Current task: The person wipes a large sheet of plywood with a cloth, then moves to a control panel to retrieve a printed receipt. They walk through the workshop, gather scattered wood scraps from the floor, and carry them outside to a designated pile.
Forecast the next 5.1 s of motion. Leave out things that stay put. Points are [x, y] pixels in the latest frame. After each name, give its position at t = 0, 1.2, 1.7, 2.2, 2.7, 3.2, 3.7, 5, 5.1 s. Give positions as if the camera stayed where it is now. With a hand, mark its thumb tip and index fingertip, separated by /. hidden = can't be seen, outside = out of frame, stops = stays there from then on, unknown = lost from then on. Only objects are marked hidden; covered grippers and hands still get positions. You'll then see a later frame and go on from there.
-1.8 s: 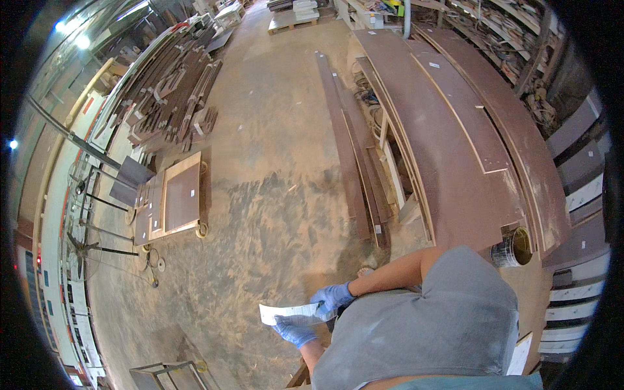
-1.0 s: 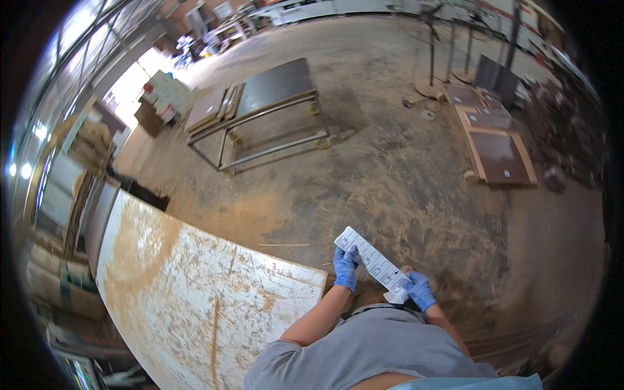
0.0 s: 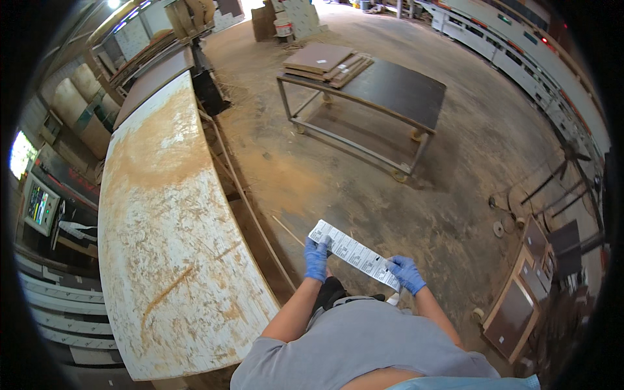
white printed label strip: [355, 253] [279, 120] [192, 134] [168, 161] [167, 160] [167, 160] hidden hidden hidden
left hand: [327, 237]/[321, 230] [265, 122]/[266, 126] [170, 143]/[156, 145] [171, 163]/[163, 172] [237, 122]/[229, 120] [252, 132]/[249, 137] [225, 113]/[224, 116] [263, 59]/[263, 62] [268, 57]/[268, 60]
right hand: [387, 264]/[385, 263] [287, 125]/[287, 127] [274, 119]/[276, 119] [272, 122]/[275, 124] [277, 98]/[280, 100] [268, 74]/[268, 78] [207, 38]/[203, 43] [277, 26]/[279, 29] [288, 34]/[289, 37]

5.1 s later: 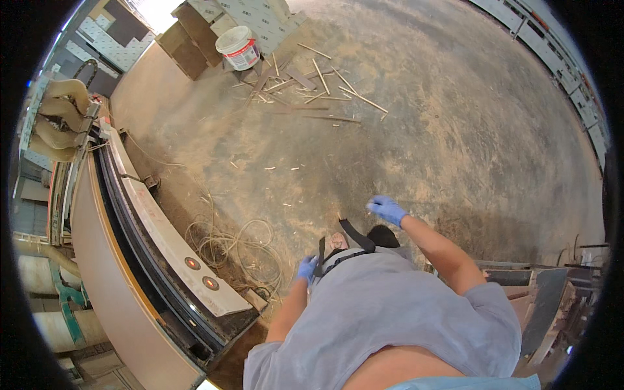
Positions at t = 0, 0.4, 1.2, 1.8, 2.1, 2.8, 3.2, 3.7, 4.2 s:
bunch of wood strips and brown offcuts: [304, 86] [304, 86] [304, 86] [304, 86] [304, 86] [304, 86] [304, 86] [292, 82] [290, 83]
left hand: [318, 257]/[316, 255] [305, 184]/[301, 184] [281, 114]/[280, 119] [275, 116]/[276, 121] [286, 98]/[287, 105] [299, 94]/[297, 99] [285, 105]/[275, 110] [278, 102]/[276, 104] [304, 91]/[304, 94]
right hand: [368, 208]/[372, 211] [419, 205]/[422, 207] [352, 88]/[355, 93] [340, 72]/[343, 77] [330, 51]/[334, 54] [348, 75]/[354, 75] [357, 89]/[363, 81] [332, 63]/[335, 61] [304, 73]/[308, 69]

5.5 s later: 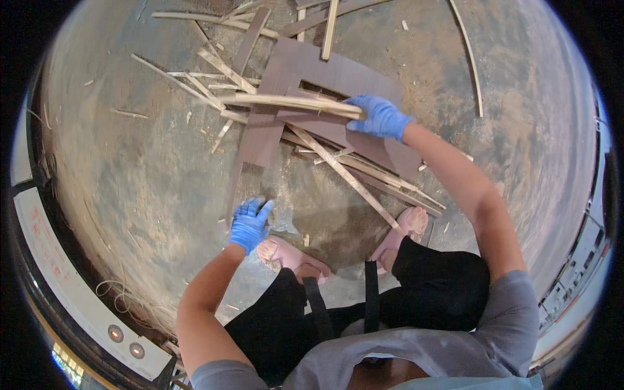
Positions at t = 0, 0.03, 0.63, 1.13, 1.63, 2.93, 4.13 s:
bunch of wood strips and brown offcuts: [312, 122] [314, 123] [314, 123] [318, 148] [321, 174] [337, 166] [341, 176]
left hand: [264, 224]/[271, 205] [265, 224]/[272, 206] [377, 210]/[384, 193] [362, 192]/[348, 196] [363, 217]/[362, 212] [359, 216]/[360, 214] [354, 214]/[356, 215]
right hand: [350, 127]/[351, 100] [350, 128]/[351, 102] [354, 103]/[359, 70] [369, 162]/[375, 118] [293, 114]/[295, 76] [331, 50]/[329, 39] [389, 70]/[397, 30]

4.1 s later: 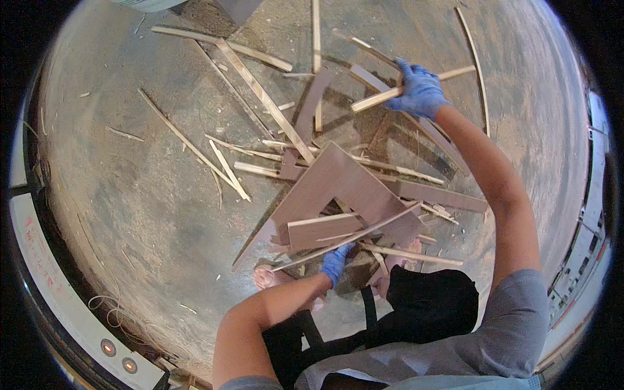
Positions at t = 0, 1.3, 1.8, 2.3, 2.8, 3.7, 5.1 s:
bunch of wood strips and brown offcuts: [336, 205] [336, 205] [336, 205] [336, 205] [336, 205] [349, 208] [328, 210]
left hand: [349, 243]/[351, 243] [227, 176]/[204, 173] [257, 84]/[207, 93] [183, 140]/[173, 140] [156, 202]/[153, 189] [333, 247]/[347, 222] [341, 247]/[356, 228]
right hand: [388, 103]/[397, 59] [377, 73]/[388, 67] [311, 66]/[345, 61] [323, 67]/[349, 63] [372, 75]/[386, 69] [401, 187]/[403, 167] [301, 59]/[303, 49]

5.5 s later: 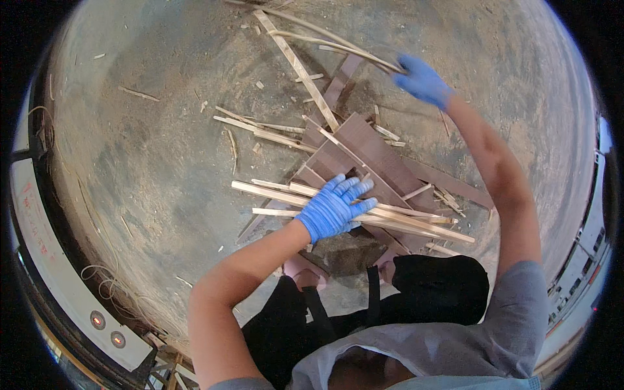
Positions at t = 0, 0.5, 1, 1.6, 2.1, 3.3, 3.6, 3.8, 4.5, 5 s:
bunch of wood strips and brown offcuts: [351, 185] [366, 187] [365, 189] [348, 181] [349, 178] [337, 191] [331, 194] [334, 193] [342, 185] [375, 156]
left hand: [354, 223]/[375, 200] [354, 221]/[379, 195] [356, 222]/[374, 192] [358, 217]/[347, 208] [361, 205]/[363, 192] [341, 223]/[338, 213] [336, 224]/[335, 214] [336, 226]/[336, 208] [348, 212]/[351, 196] [388, 191]/[383, 179]
right hand: [393, 76]/[400, 72] [469, 240]/[472, 234] [424, 199]/[420, 179] [375, 171]/[383, 139] [381, 157]/[377, 151] [357, 179]/[358, 168] [355, 178]/[363, 156] [354, 174]/[366, 145] [368, 161]/[366, 171] [413, 143]/[400, 150]

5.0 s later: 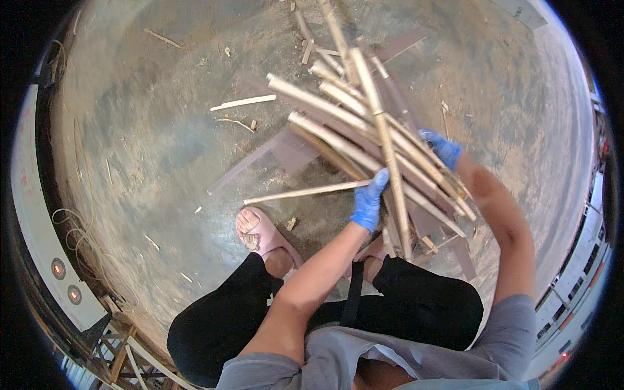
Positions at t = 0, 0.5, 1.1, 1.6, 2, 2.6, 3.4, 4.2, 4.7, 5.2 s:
bunch of wood strips and brown offcuts: [375, 141] [420, 141] [469, 186] hidden [599, 249] [594, 116] hidden hidden hidden hidden
left hand: [385, 173]/[379, 164] [447, 191]/[445, 183] [497, 319]/[451, 273] unknown
right hand: [416, 133]/[401, 141] [479, 139]/[466, 145] [594, 156]/[538, 172] unknown

